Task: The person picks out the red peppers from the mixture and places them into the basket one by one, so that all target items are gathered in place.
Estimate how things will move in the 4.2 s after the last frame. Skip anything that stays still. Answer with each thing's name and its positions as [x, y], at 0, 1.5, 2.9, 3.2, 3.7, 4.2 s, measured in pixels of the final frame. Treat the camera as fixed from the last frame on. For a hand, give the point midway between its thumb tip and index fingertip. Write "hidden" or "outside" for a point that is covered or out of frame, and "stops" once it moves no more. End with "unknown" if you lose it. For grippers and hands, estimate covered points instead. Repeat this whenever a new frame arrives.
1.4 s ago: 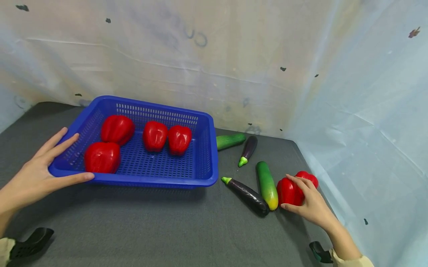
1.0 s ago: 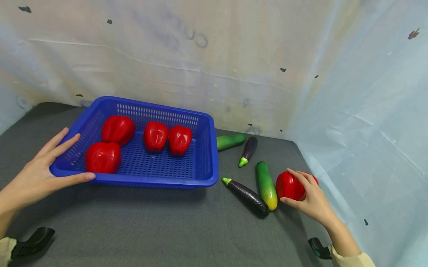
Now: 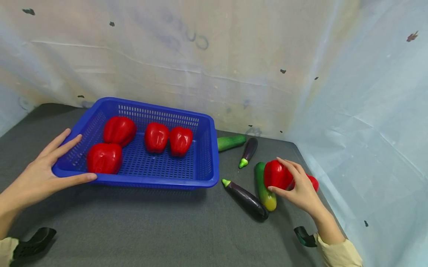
red bell pepper: [278, 176] [250, 153] [210, 137] [199, 137] [182, 138] [167, 142]
right hand: [271, 175] [243, 152] [200, 136] [187, 136] [168, 138] [153, 142]

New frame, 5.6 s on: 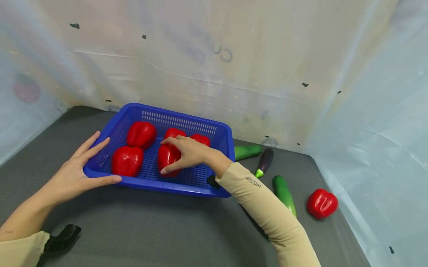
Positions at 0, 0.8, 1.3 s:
right hand: [157, 157] [164, 151] [170, 148]

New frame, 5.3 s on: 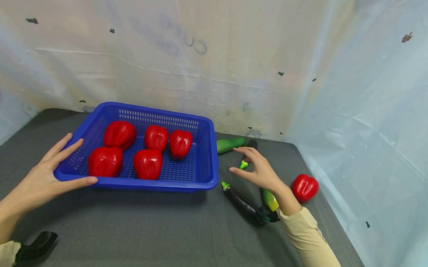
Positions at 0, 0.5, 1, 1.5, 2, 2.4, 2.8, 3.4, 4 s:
right hand: [229, 161] [238, 165] [247, 171] [254, 173] [264, 174] [270, 175] [278, 177] [287, 179] [298, 183]

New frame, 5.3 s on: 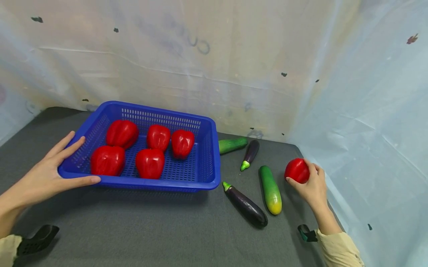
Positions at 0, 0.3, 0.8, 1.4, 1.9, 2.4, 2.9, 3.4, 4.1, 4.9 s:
red bell pepper: [298, 172] [292, 168] [282, 164] [272, 162] [265, 159] [257, 155] [251, 152] [242, 151] [224, 149] [202, 156]
right hand: [295, 170] [288, 166] [279, 163] [268, 161] [262, 159] [255, 155] [249, 153] [240, 152] [222, 149] [196, 155]

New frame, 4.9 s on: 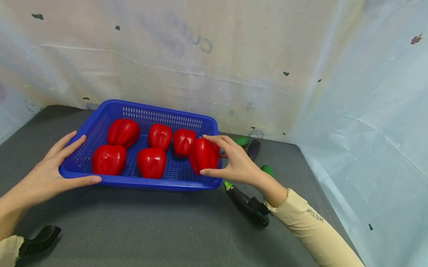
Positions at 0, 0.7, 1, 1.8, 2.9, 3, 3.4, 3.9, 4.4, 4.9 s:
red bell pepper: [204, 156] [195, 162] [194, 164] [183, 167] stops
right hand: [198, 154] [185, 162] [183, 164] [173, 168] [179, 160] [180, 159] [186, 158] [192, 162] [204, 163] [213, 161]

